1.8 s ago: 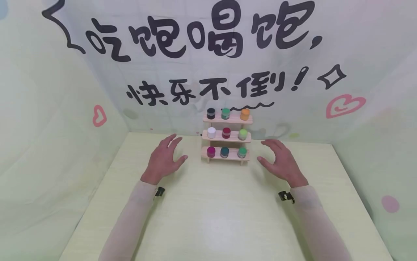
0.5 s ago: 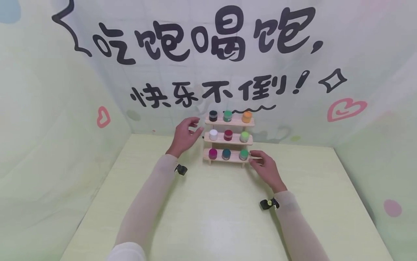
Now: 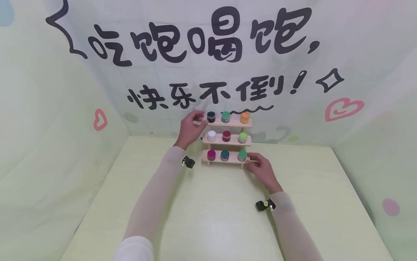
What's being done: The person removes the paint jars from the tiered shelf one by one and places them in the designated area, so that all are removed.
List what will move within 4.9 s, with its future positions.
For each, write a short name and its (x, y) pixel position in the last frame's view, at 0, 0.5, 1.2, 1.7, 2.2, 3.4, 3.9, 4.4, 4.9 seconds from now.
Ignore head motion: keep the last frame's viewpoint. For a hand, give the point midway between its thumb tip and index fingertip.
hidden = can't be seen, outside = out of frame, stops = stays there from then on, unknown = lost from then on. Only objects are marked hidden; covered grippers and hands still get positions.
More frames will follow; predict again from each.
black paint jar: (211, 117) (211, 116) (210, 117) (201, 118) (192, 124) (184, 141) (183, 146) (184, 155) (184, 162)
left hand: (206, 116) (212, 114) (211, 115) (203, 118) (193, 124) (185, 141) (184, 146) (185, 155) (184, 162)

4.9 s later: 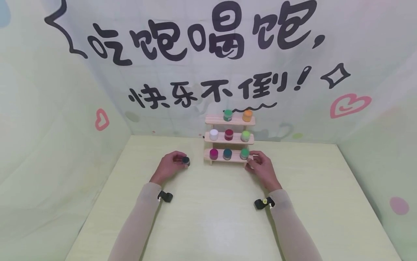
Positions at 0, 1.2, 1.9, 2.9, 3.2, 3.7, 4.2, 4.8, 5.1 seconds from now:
left hand: (187, 162) (183, 149) (191, 132) (212, 115) (219, 114) (226, 113) (229, 115) (227, 116) (226, 120)

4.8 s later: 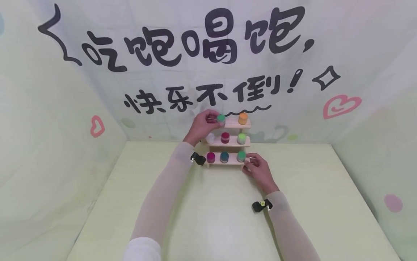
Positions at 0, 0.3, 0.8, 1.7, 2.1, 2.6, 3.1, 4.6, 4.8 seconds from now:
green paint jar: (221, 120) (219, 124) (209, 132) (186, 147) (175, 157) (166, 165) (168, 167) stops
left hand: (222, 119) (221, 123) (210, 131) (187, 146) (176, 155) (167, 164) (168, 167) (169, 160) (172, 157)

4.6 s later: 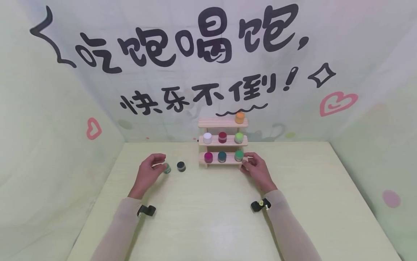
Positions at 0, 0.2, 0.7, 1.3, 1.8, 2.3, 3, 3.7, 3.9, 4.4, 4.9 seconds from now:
orange paint jar: (240, 117) (240, 117) (240, 117) (240, 117) (240, 117) (240, 117) (241, 117) (239, 119) (236, 120) (231, 125) (220, 129)
left hand: (166, 160) (169, 157) (182, 147) (203, 132) (218, 122) (230, 118) (242, 116) (242, 118) (239, 119) (233, 124) (223, 128)

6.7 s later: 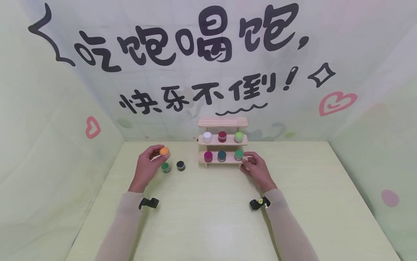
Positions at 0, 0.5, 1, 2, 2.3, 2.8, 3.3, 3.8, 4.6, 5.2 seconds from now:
orange paint jar: (165, 153) (154, 160) (149, 167) stops
left hand: (166, 151) (155, 158) (149, 166) (148, 166) (146, 162) (155, 155) (169, 148) (185, 140) (204, 136) (208, 136)

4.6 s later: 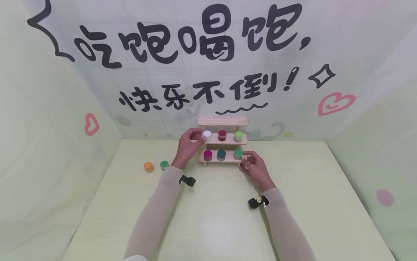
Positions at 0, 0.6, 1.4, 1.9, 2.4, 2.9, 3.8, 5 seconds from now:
white paint jar: (207, 136) (206, 136) (202, 140) (197, 146) (193, 153) (186, 163) (178, 176) (178, 178)
left hand: (204, 134) (208, 135) (204, 140) (199, 146) (194, 153) (188, 163) (180, 177) (176, 171)

